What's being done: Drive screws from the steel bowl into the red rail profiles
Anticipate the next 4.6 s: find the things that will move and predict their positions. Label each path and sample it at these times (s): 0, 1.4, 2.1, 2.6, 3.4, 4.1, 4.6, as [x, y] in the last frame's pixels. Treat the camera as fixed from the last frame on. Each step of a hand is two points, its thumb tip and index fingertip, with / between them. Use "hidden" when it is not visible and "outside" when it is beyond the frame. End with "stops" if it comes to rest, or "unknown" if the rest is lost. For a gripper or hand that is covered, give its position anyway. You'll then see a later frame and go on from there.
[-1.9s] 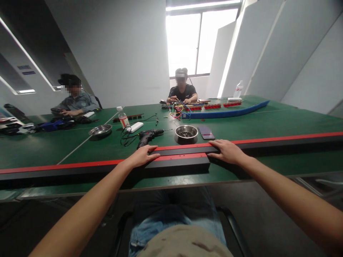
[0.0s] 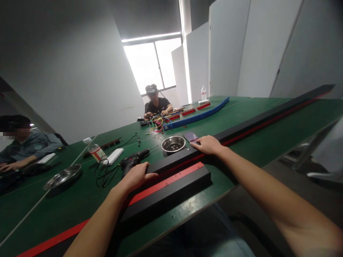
red and black rail with square openings: [233, 134] [235, 134] [238, 129] [236, 127] [233, 137] stops
left hand: [158, 174]/[150, 171] [157, 176]/[154, 162] [155, 172]/[151, 160] [154, 166]/[151, 157] [158, 181]/[155, 175] [162, 185]/[154, 182] [161, 183]/[157, 172]
right hand: [191, 144]/[196, 146] [187, 141]/[194, 144] [204, 149]/[205, 137] [200, 145]/[199, 138] [193, 158]/[197, 150] [196, 162]/[201, 154] [194, 161]/[200, 154]

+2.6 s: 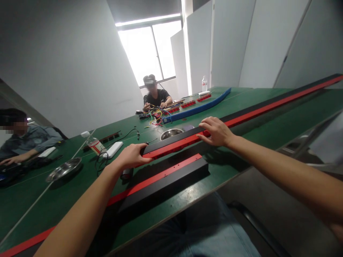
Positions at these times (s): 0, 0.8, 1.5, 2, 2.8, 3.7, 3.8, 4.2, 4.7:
red and black rail with square openings: [236, 119] [232, 129] [233, 131] [233, 130] [233, 123] [232, 129] [231, 129] [233, 129] [231, 126]
left hand: [152, 159]/[149, 149] [157, 173]/[154, 167] [161, 176]/[153, 174] [160, 175]/[156, 165] [154, 161]/[151, 151] [159, 170]/[161, 170] [159, 171]/[162, 170] [159, 169]/[161, 169] [155, 161]/[155, 156]
right hand: [199, 138]/[199, 131] [192, 151]/[196, 143] [194, 154]/[200, 146] [193, 153]/[198, 146] [192, 141]/[197, 136] [190, 148]/[199, 147] [190, 148]/[198, 146] [190, 148]/[199, 146] [185, 143]/[193, 141]

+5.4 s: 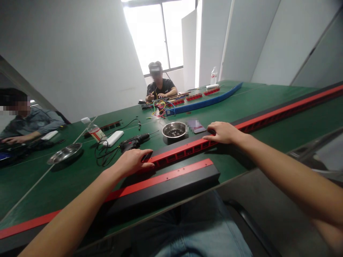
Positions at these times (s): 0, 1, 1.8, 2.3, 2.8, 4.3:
red and black rail with square openings: [244, 127] [250, 126] [240, 129] [232, 130] stops
red and black rail profile: [129, 197] [113, 194] [108, 198] stops
black cordless drill: [132, 144] [132, 144] [124, 149] [116, 139] [111, 138] [125, 147]
left hand: [154, 165]/[152, 151] [166, 182]/[164, 160] [135, 148]/[128, 151] [130, 146]/[125, 145] [125, 135]/[130, 135] [134, 143]/[140, 145]
right hand: [203, 139]/[208, 135] [213, 137]/[217, 129] [204, 128]/[207, 127] [171, 133]/[172, 130] [172, 135]/[174, 134] [176, 131]/[178, 132]

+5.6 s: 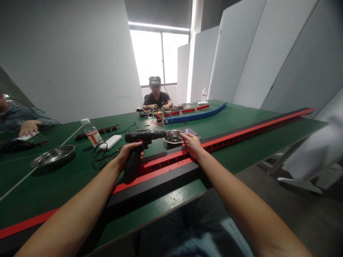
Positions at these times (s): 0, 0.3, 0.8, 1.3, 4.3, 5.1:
red and black rail with square openings: [225, 139] [225, 139] [225, 139] [225, 139] [236, 139] [239, 139]
black cordless drill: [139, 145] [139, 144] [140, 145] [140, 145] [136, 127] [145, 125]
small dark screw: [181, 133] [181, 134] [181, 134] [181, 135] [161, 163] [159, 165]
left hand: [141, 144]/[144, 145] [142, 144]/[146, 147] [142, 145]/[146, 148] [142, 145]/[148, 149] [142, 135]/[137, 128] [144, 131]/[138, 124]
right hand: [181, 134]/[183, 137] [180, 134]/[182, 136] [179, 134]/[183, 137] [180, 134]/[182, 137] [168, 151]/[169, 153] [168, 151]/[169, 153]

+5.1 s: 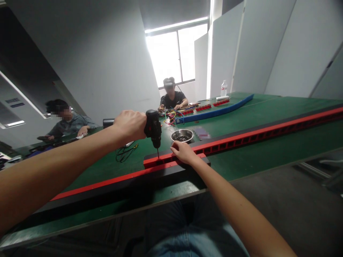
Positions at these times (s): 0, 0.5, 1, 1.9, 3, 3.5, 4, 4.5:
red and black rail with square openings: [244, 138] [246, 137] [249, 134] [246, 136] [229, 139] stops
black cordless drill: [147, 126] [140, 134] [147, 137] [157, 140] stops
left hand: [146, 131]/[142, 126] [139, 146]/[140, 144] unknown
right hand: [171, 148]/[172, 150] [189, 139]/[189, 140] [221, 132]/[220, 134] [202, 135]/[204, 138] [182, 136]/[185, 137] [175, 142]/[176, 137] [180, 140]/[176, 136] [180, 131]/[181, 132]

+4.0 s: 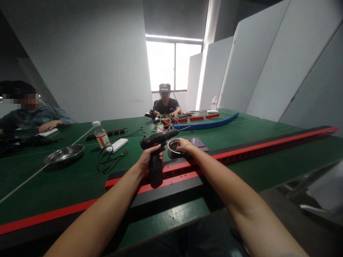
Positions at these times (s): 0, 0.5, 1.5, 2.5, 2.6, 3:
small dark screw: hidden [182, 140] [196, 140] stops
right hand: [177, 150]/[174, 145] [181, 142]/[181, 142] [197, 140]/[197, 142] [197, 141]/[197, 144] stops

